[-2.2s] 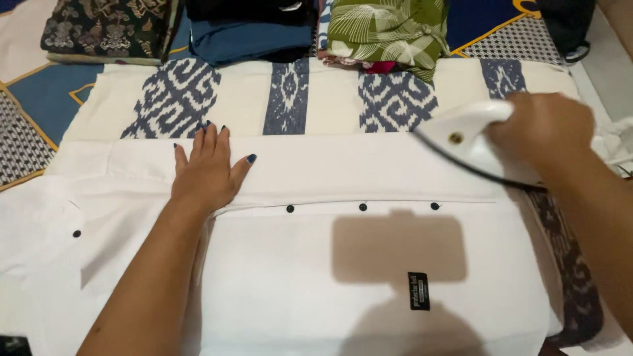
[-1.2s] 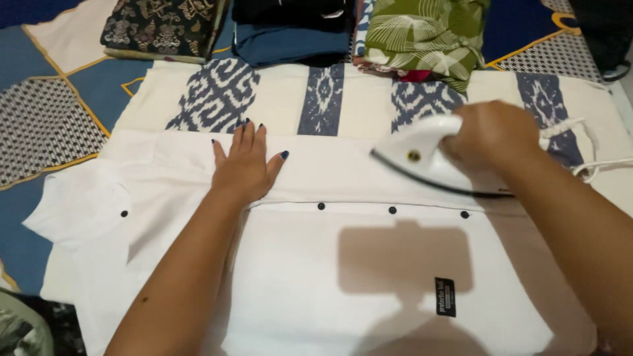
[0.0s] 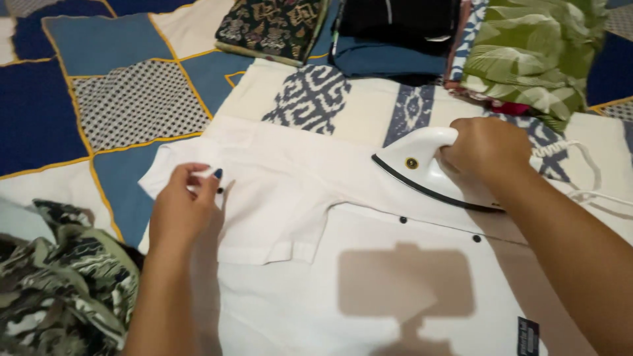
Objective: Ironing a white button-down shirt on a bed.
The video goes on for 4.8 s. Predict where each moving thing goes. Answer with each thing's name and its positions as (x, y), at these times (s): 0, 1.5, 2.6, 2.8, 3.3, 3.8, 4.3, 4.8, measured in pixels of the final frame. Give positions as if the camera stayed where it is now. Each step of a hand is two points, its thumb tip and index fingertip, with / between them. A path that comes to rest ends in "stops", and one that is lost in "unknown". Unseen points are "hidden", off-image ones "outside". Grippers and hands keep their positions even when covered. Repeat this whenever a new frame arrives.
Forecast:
white electric iron: (440, 170) (285, 133) (302, 143) (339, 155) (432, 65) (420, 71) (424, 77) (424, 77)
white button-down shirt: (376, 252) (311, 231) (315, 231) (324, 233) (343, 239) (348, 235) (345, 247) (353, 270)
left hand: (214, 179)/(204, 172) (213, 208)/(208, 221) (205, 203)/(196, 229) (208, 210)/(192, 236) (215, 233)/(222, 238) (220, 235)/(226, 241) (212, 239)/(218, 248) (214, 261)/(213, 268)
right hand: (439, 155)/(450, 148) (267, 116)/(278, 102) (285, 122)/(298, 104) (327, 140)/(335, 129) (437, 57)/(445, 47) (419, 84)/(423, 76) (309, 250)/(314, 233) (312, 292)/(307, 285)

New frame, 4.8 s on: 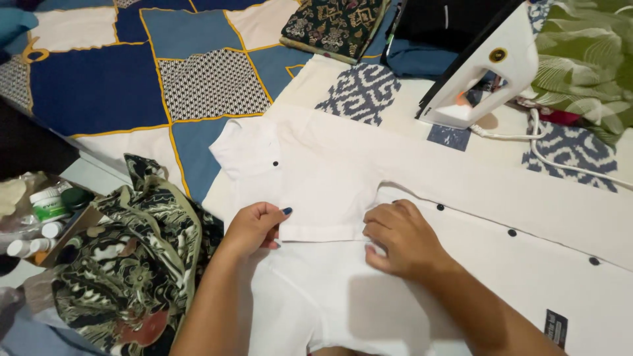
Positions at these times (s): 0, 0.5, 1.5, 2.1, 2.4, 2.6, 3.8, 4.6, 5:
white electric iron: (485, 71) (485, 71) (485, 71) (485, 71) (485, 71) (485, 71) (487, 58) (328, 121) (401, 166)
white button-down shirt: (405, 237) (411, 230) (415, 223) (421, 225) (419, 225) (413, 221) stops
left hand: (284, 213)/(282, 220) (327, 148)/(332, 139) (366, 132)/(347, 108) (378, 132)/(359, 100) (421, 170)/(417, 143) (426, 178)/(424, 149) (295, 132)/(294, 117) (281, 136)/(283, 123) (282, 136)/(283, 124)
right hand: (374, 242)/(371, 235) (379, 148)/(371, 145) (402, 160)/(394, 157) (422, 159)/(413, 158) (431, 178)/(438, 164) (447, 169)/(451, 158) (498, 65)/(510, 56) (314, 96)/(330, 88) (393, 148)/(417, 144)

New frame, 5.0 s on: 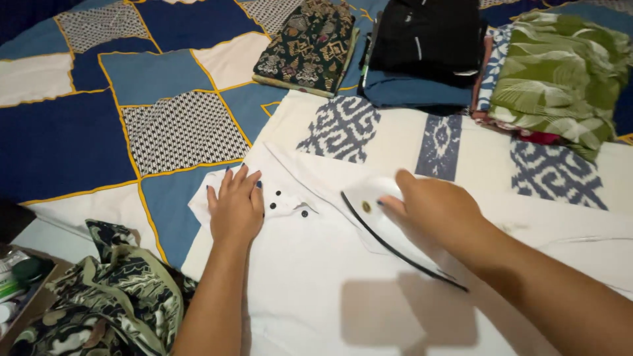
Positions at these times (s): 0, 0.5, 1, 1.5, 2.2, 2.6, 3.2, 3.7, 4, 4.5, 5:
white electric iron: (396, 225) (366, 185) (513, 190) outside outside stops
white button-down shirt: (405, 272) (405, 272) (405, 272) (405, 272) (405, 272) (425, 278) (434, 281) (446, 224) (419, 205) (422, 198) (421, 216)
left hand: (257, 189)/(257, 174) (256, 192)/(258, 177) (264, 187)/(263, 173) (385, 183)/(379, 154) (375, 184)/(357, 161) (322, 188)/(297, 163) (281, 152)/(272, 150) (286, 76)/(271, 60) (307, 85)/(298, 75) (285, 155)/(260, 126) (259, 281)/(244, 286)
right hand: (384, 201)/(407, 194) (355, 159)/(374, 147) (512, 169)/(532, 155) outside outside outside outside outside outside (583, 285)/(594, 258) outside

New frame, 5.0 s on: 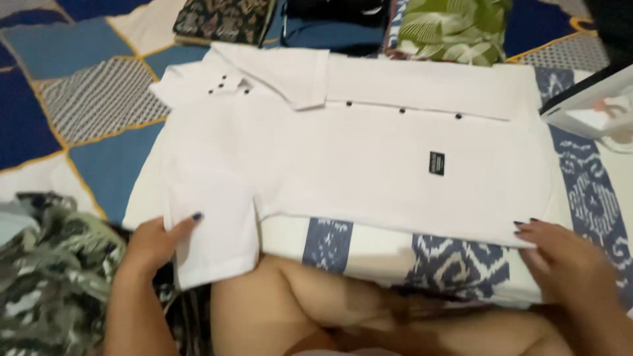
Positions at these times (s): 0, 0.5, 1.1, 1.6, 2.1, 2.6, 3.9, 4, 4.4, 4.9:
white electric iron: (598, 107) (598, 107) (598, 107) (598, 107) (598, 107) (598, 107) (495, 236) (469, 228) (416, 198) (361, 199)
white button-down shirt: (336, 143) (342, 159) (337, 157) stops
left hand: (193, 224)/(182, 233) (292, 245)/(284, 222) (315, 238)/(314, 227) (283, 238)/(268, 212) (196, 198)/(169, 174) (395, 240)/(389, 198) (216, 189)/(196, 164) (215, 189)/(195, 165) (210, 190)/(190, 167) (203, 190)/(185, 169)
right hand: (522, 248)/(519, 233) (515, 274)/(528, 268) (500, 258)/(511, 249) (432, 284)/(418, 220) (455, 232)/(474, 190) outside (505, 231)/(513, 221) (480, 217)/(489, 209) (414, 191)/(423, 181) (359, 189)/(367, 181)

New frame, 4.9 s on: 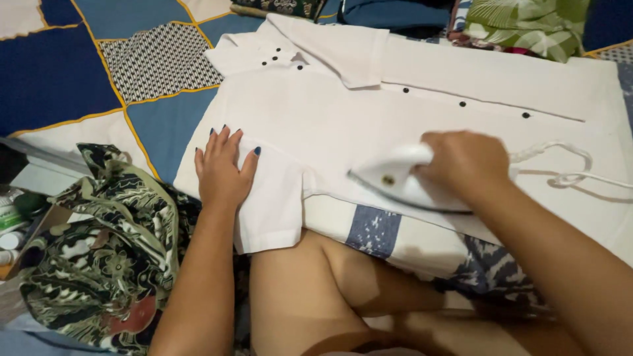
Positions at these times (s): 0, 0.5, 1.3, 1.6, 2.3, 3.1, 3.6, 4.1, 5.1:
white electric iron: (413, 181) (365, 167) (337, 130) (293, 120) (228, 94) (218, 85) (201, 116) (181, 145) (239, 129)
white button-down shirt: (386, 129) (386, 129) (380, 117) (380, 122) (372, 123) (374, 112) (380, 122) (380, 124) (385, 124)
left hand: (255, 155)/(239, 133) (253, 155)/(237, 134) (214, 147)/(208, 161) (208, 143)/(206, 155) (203, 145)/(206, 160) (211, 158)/(211, 177) (218, 210)/(226, 217) (229, 250)/(237, 253) (204, 238)/(200, 233)
right hand: (416, 169)/(425, 162) (386, 162)/(395, 153) (381, 141)/(392, 134) (344, 134)/(352, 119) (275, 108)/(284, 95) (252, 95)/(260, 83) (243, 134)/(249, 118) (242, 164)/(242, 146) (300, 144)/(304, 130)

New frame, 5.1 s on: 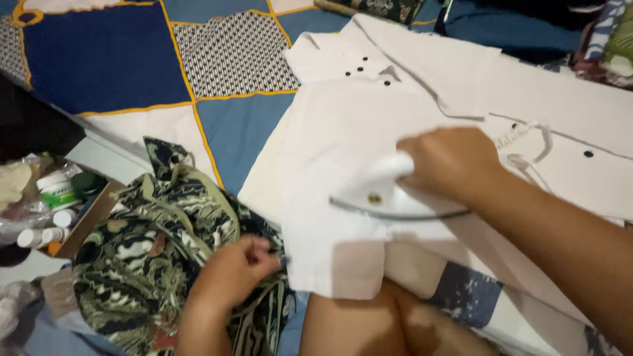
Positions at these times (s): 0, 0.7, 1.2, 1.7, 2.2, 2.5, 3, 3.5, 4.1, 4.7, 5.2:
white electric iron: (398, 191) (363, 99) (347, 100) (351, 95) (396, 118) (454, 149) (497, 234) (487, 176) (499, 204) (585, 206) outside
left hand: (279, 262)/(272, 253) (339, 177)/(297, 147) (339, 174)/(298, 145) (338, 176)/(298, 148) (340, 181)/(297, 150) (336, 184)/(294, 152) (340, 179)/(295, 152) (431, 218)/(383, 170) (433, 221)/(377, 165) (453, 225)/(400, 163) (548, 210)/(521, 156)
right hand: (404, 179)/(409, 162) (365, 80)/(373, 68) (347, 83)/(356, 69) (355, 75)/(362, 64) (399, 107)/(407, 94) (458, 143)/(466, 124) (518, 230)/(518, 210) (489, 165)/(504, 152) (508, 198)/(516, 182) (599, 197)/(605, 178) outside

